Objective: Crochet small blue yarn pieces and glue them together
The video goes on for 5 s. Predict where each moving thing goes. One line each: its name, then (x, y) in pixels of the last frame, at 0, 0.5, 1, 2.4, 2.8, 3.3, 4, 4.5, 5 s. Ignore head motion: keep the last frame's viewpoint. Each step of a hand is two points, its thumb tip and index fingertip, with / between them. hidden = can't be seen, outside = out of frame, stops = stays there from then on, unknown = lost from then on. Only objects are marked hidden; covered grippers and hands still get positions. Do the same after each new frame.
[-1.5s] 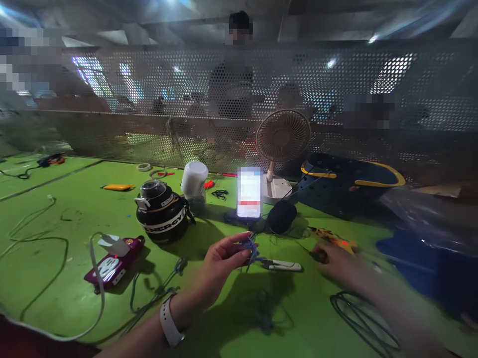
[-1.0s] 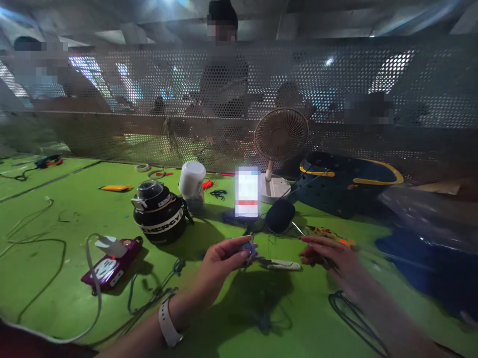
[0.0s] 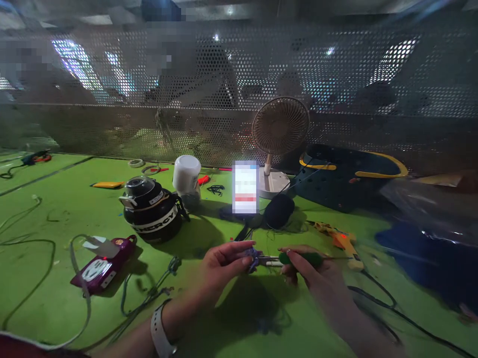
green-handled crochet hook: (301, 259) (302, 261) (304, 263) (304, 262) (304, 265) (304, 265) (294, 263) (292, 267) (295, 277)
left hand: (256, 260)/(253, 244) (255, 260)/(254, 245) (257, 268)/(253, 243) (257, 268)/(254, 246) (258, 268)/(255, 246) (259, 269)/(256, 247) (259, 271)/(255, 250) (260, 279)/(256, 259) (258, 272)/(257, 247)
right hand: (288, 251)/(282, 253) (289, 254)/(283, 253) (291, 257)/(283, 256) (292, 256)/(285, 258) (292, 258)/(285, 259) (291, 259)/(285, 259) (284, 257)/(278, 258) (282, 262)/(276, 262) (277, 270)/(273, 270)

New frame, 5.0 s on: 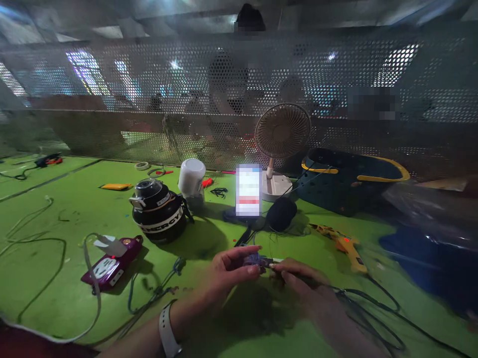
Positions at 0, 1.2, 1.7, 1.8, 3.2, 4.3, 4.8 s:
small blue crocheted piece: (255, 263) (258, 267) (262, 268) (262, 268) (262, 268) (257, 265) (258, 276)
left hand: (261, 272)/(260, 248) (261, 274)/(260, 254) (256, 280)/(260, 245) (255, 279)/(259, 245) (263, 280)/(266, 255) (256, 265)/(257, 258) (259, 276)/(261, 269)
right hand: (280, 271)/(275, 270) (286, 274)/(283, 267) (293, 281)/(288, 279) (293, 282)/(288, 279) (295, 273)/(292, 268) (293, 273)/(290, 266) (290, 278)/(287, 273)

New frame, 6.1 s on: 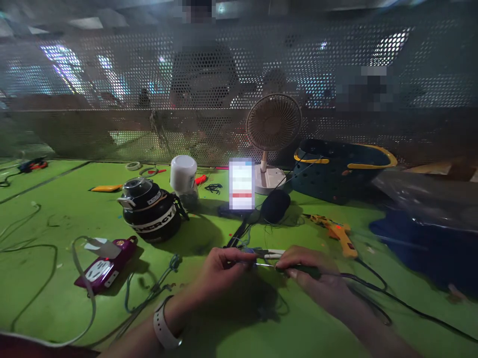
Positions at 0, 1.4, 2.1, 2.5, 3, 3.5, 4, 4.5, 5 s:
green-handled crochet hook: (301, 270) (306, 265) (302, 265) (302, 266) (303, 266) (303, 265) (304, 265) (308, 262) (283, 268)
left hand: (252, 263)/(258, 259) (251, 256)/(252, 249) (252, 258)/(251, 249) (252, 258)/(252, 250) (252, 260)/(252, 251) (252, 258)/(252, 250) (253, 258)/(253, 250) (251, 259)/(253, 253) (251, 271)/(255, 257)
right hand: (287, 269)/(278, 270) (293, 262)/(284, 263) (288, 259)/(280, 258) (288, 259)/(280, 260) (288, 261)/(280, 260) (288, 260)/(281, 260) (290, 260)/(282, 260) (291, 255)/(283, 252) (269, 271)/(261, 270)

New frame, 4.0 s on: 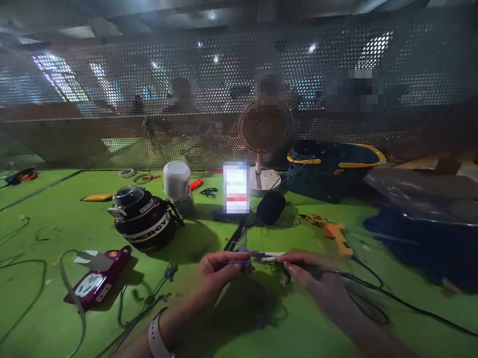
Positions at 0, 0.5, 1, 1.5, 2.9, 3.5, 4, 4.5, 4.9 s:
small blue crocheted piece: (244, 260) (243, 256) (252, 265) stops
green-handled crochet hook: (299, 267) (302, 264) (278, 272) (280, 273) (279, 275) (287, 264) (283, 269) (283, 267) (286, 262)
left hand: (247, 263)/(248, 255) (246, 264)/(248, 258) (248, 276)/(251, 261) (253, 285)/(256, 272) unknown
right hand: (285, 263)/(277, 263) (286, 257)/(278, 255) (265, 276)/(257, 274) (268, 281)/(264, 286) (270, 284)/(267, 290) (272, 271)/(270, 278) (267, 276)/(268, 283) (269, 276)/(270, 284) (269, 262)/(271, 273)

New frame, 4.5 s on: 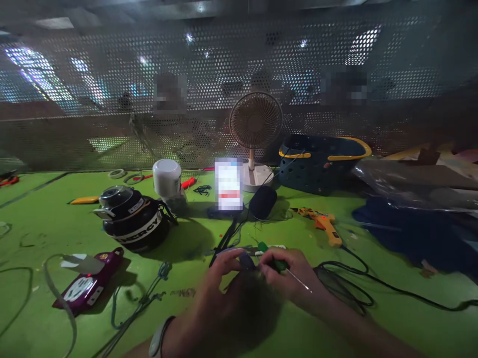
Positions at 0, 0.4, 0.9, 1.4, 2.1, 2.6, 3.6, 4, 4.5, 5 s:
small blue crocheted piece: (246, 261) (245, 261) (245, 262) (243, 258) (244, 263) (241, 260) (239, 259) (238, 258) (238, 258) (234, 256)
green-handled crochet hook: (275, 260) (277, 254) (278, 253) (286, 245) (266, 245) (266, 214) (289, 262) (290, 273) (287, 276) (281, 276)
left hand: (242, 272)/(244, 257) (243, 272)/(243, 251) (242, 272)/(250, 254) (241, 274)/(250, 266) (248, 272)/(253, 268) (247, 270)/(245, 255) (245, 266)/(242, 249) (245, 264)/(241, 248) (243, 264)/(239, 248) (237, 259)/(236, 247)
right hand: (261, 268)/(263, 276) (261, 256)/(263, 266) (261, 251)/(264, 262) (270, 239)/(272, 252) (243, 251)/(250, 258) (263, 213)/(249, 206) (273, 260)/(269, 257) (268, 267)/(264, 263) (265, 269)/(259, 262) (261, 273)/(255, 262)

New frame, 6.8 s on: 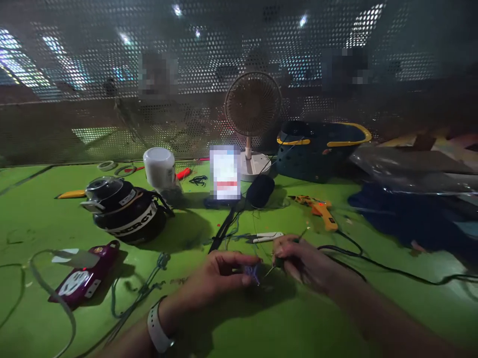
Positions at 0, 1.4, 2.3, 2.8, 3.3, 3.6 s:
small blue crocheted piece: (252, 272) (246, 255) (249, 258) stops
green-handled crochet hook: (285, 257) (289, 257) (284, 265) (288, 235) (276, 248) (274, 252)
left hand: (254, 282)/(257, 262) (252, 264)/(252, 248) (253, 266)/(258, 252) (251, 268)/(252, 241) (251, 265)/(251, 248) (249, 260)/(250, 256)
right hand: (274, 253)/(281, 262) (275, 265)/(263, 255) (281, 273)/(278, 281) (274, 233)/(271, 242) (255, 251)/(263, 260) (251, 264)/(261, 256)

